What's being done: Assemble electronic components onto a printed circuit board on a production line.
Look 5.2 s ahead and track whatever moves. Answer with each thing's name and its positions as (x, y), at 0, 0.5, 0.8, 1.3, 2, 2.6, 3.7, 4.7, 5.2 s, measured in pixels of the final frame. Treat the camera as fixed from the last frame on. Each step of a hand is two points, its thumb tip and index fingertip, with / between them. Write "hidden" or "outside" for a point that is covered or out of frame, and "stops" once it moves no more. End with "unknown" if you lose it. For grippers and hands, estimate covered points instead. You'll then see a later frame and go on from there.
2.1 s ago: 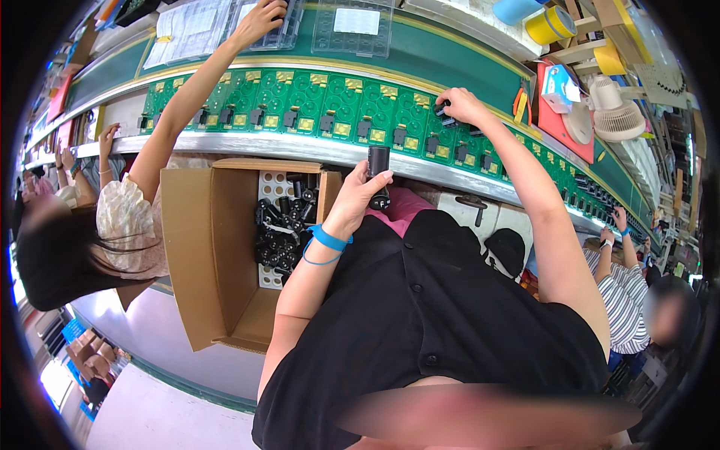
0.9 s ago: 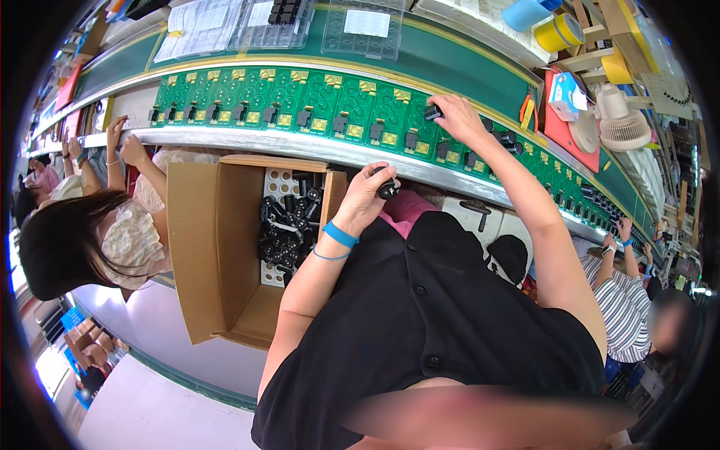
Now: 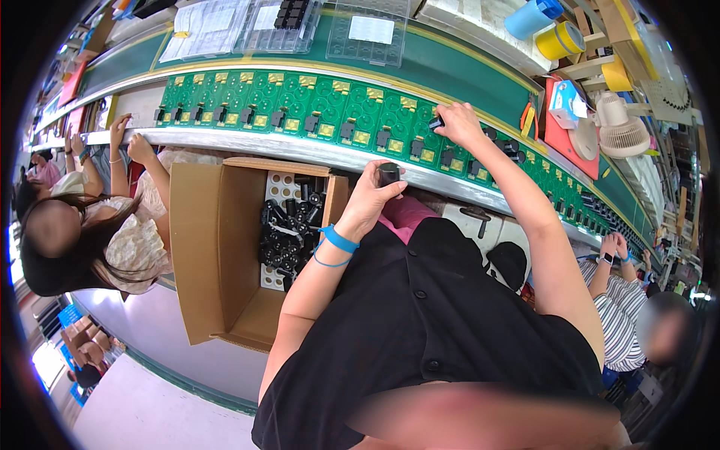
black cylindrical capacitor: (388, 174) (404, 183) (427, 114) (432, 111) (439, 110) stops
black cylindrical capacitor: hidden hidden hidden hidden hidden hidden (281, 182) (416, 116) (418, 114)
black cylindrical capacitor: hidden hidden hidden hidden hidden hidden (286, 207) (354, 172) (355, 171)
black cylindrical capacitor: hidden hidden hidden hidden hidden hidden (273, 207) (336, 168) (337, 167)
black cylindrical capacitor: hidden hidden hidden hidden hidden hidden (256, 221) (316, 167) (317, 164)
left hand: (403, 182)/(393, 159) (395, 181)/(390, 152) (285, 169)/(287, 164) (328, 192)/(312, 173) (332, 192)/(310, 172) (328, 192)/(307, 171) (247, 236)/(270, 183) (307, 168)/(343, 149) unknown
right hand: (441, 131)/(441, 116) (413, 185)/(399, 173) (432, 119)/(429, 108) (435, 115)/(433, 105) (439, 114)/(437, 104) (433, 114)/(441, 106) (303, 189)/(289, 167) (421, 121)/(417, 107) (421, 120)/(417, 105)

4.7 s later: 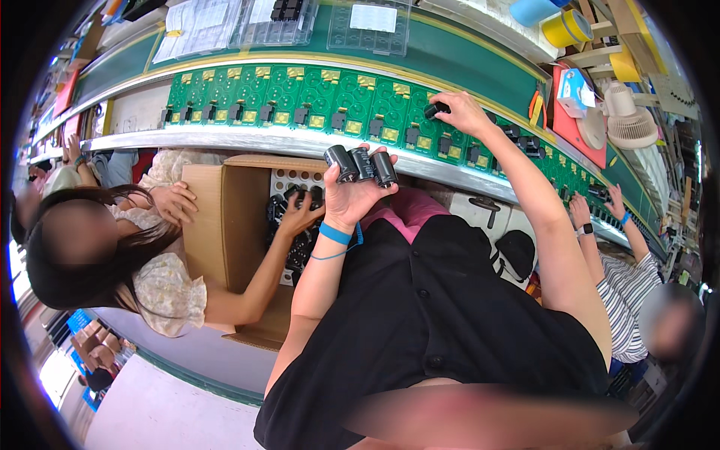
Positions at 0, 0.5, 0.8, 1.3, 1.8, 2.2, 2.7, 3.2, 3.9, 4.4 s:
black cylindrical capacitor: (384, 169) (385, 168) (386, 167) (392, 163) (434, 97) (428, 96) (428, 97) (428, 95) (426, 99) hidden
black cylindrical capacitor: (362, 164) (363, 163) (363, 162) (376, 160) (378, 160) (385, 165) (386, 158) (381, 156) (376, 152) (411, 98)
black cylindrical capacitor: (341, 163) (342, 161) (343, 160) (360, 155) (355, 156) (364, 162) (358, 157) (350, 155) (349, 152) (365, 161)
right hand: (439, 114)/(434, 100) (438, 112)/(434, 98) (432, 113)/(435, 98) (388, 170)/(375, 139) (430, 107)/(426, 83) (433, 102)/(427, 88) (435, 101)/(425, 88) (433, 99)/(426, 85) (394, 168)/(369, 159) (411, 105)/(410, 88)

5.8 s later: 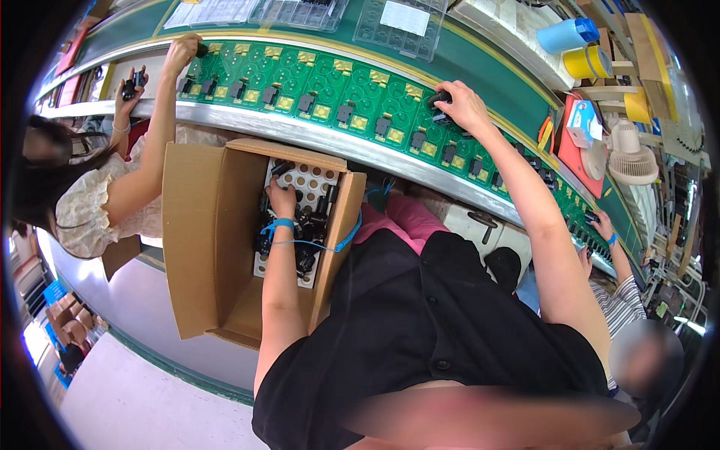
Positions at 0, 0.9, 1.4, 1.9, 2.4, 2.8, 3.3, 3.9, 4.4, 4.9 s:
black cylindrical capacitor: (282, 169) (281, 175) (294, 179) (325, 173) (368, 155) (370, 154) (377, 150) (414, 101) stops
black cylindrical capacitor: hidden hidden (294, 204) (318, 205) (357, 194) (361, 190) (364, 188) (356, 188) (360, 161) (373, 164)
left hand: (290, 184)/(276, 174) (287, 180)/(277, 167) (274, 180)/(298, 164) (308, 176)/(326, 158) (357, 155)/(368, 147) (363, 152)/(373, 148) (356, 145)/(385, 153) (358, 162)/(366, 165) (346, 151)/(358, 151) (358, 159)/(375, 149)
right hand: (439, 104)/(440, 90) (432, 102)/(445, 93) (433, 100)/(447, 92) (431, 104)/(439, 92) (428, 106)/(436, 94) (427, 106)/(435, 94) (405, 154)/(380, 123) (415, 105)/(413, 91) stops

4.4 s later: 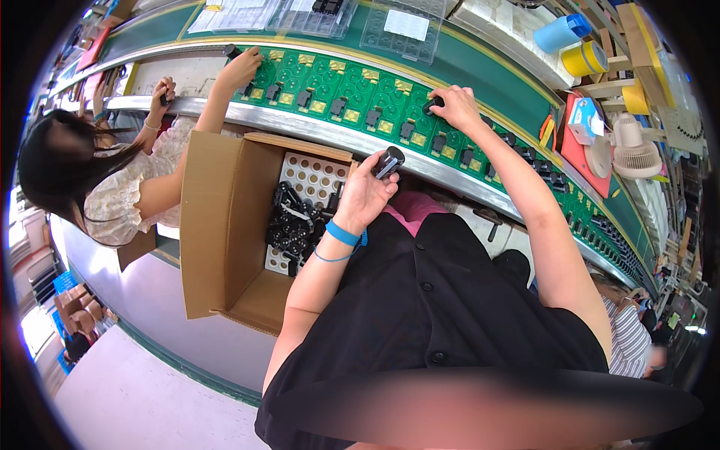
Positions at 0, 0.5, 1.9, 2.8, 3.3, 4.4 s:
black cylindrical capacitor: (387, 163) (399, 167) (420, 98) (429, 96) stops
left hand: (374, 154)/(385, 154) (387, 162)/(400, 153) (298, 189)/(278, 184) (300, 190)/(279, 175) (297, 187)/(276, 178) (297, 192)/(280, 175)
right hand: (432, 110)/(434, 98) (431, 107)/(434, 98) (425, 105)/(421, 90) (432, 100)/(437, 88) (426, 96)/(440, 91) (426, 99)/(438, 95)

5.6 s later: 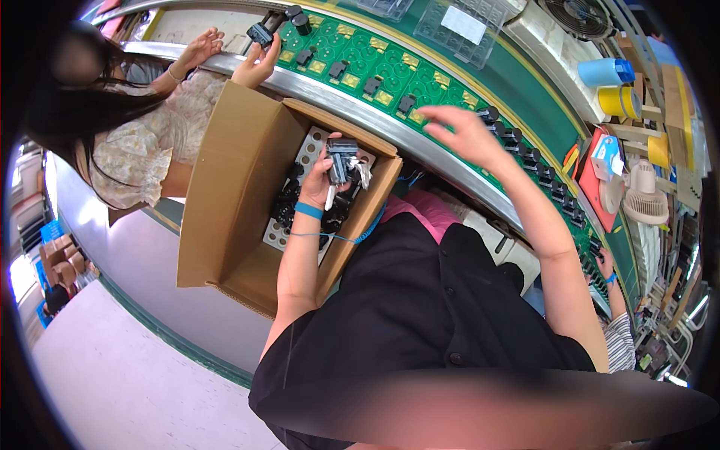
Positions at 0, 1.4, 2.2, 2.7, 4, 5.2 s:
black cylindrical capacitor: (343, 147) (472, 109) (474, 111) (481, 119) (481, 119) hidden
black cylindrical capacitor: (339, 168) (330, 162) (335, 167) (335, 157) (485, 87) (470, 111)
black cylindrical capacitor: hidden hidden (332, 179) (344, 170) (322, 163) (322, 161)
small white strip: (331, 198) (326, 189) (331, 202) (329, 198) (315, 183) (325, 188)
left hand: (330, 159)/(340, 134) (315, 155)/(319, 153) (330, 159)/(327, 162) (309, 144)/(333, 149) (312, 159)/(313, 156) (311, 152)/(324, 173)
right hand: (430, 129)/(423, 109) (472, 115)/(473, 101) (467, 116)/(481, 115) (387, 151)/(376, 129) (477, 92)/(477, 79) (459, 109)/(471, 97)

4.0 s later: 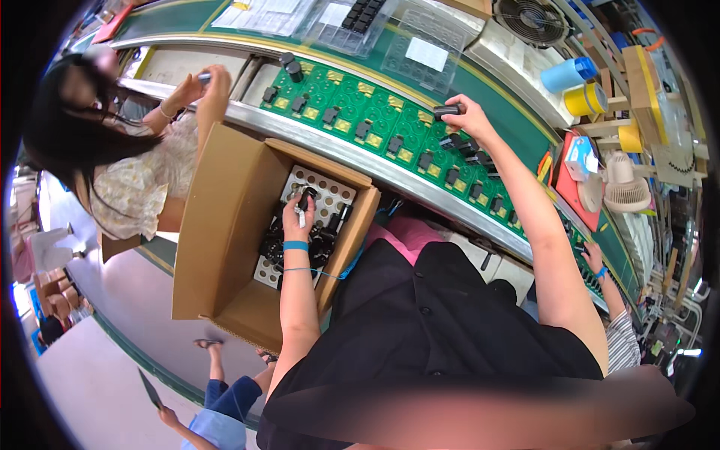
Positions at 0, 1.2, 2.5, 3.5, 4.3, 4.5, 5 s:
black cylindrical capacitor: (448, 110) (437, 134) hidden hidden hidden hidden (452, 138)
black cylindrical capacitor: (306, 197) (306, 194) (432, 145) (437, 131) stops
bunch of black capacitors: hidden hidden hidden (284, 202) (302, 203) (298, 203) (342, 203)
left hand: (297, 195)/(298, 192) (295, 187)/(309, 207) (306, 226)/(292, 213) (287, 222)/(282, 207) (305, 205)/(295, 190) (294, 208)/(288, 186) (324, 205)/(329, 177)
right hand: (444, 116)/(443, 104) (429, 135)/(439, 121) (435, 150)/(433, 137) (438, 136)/(436, 124) (435, 132)/(438, 122) (429, 137)/(436, 127) (372, 199)/(349, 175)

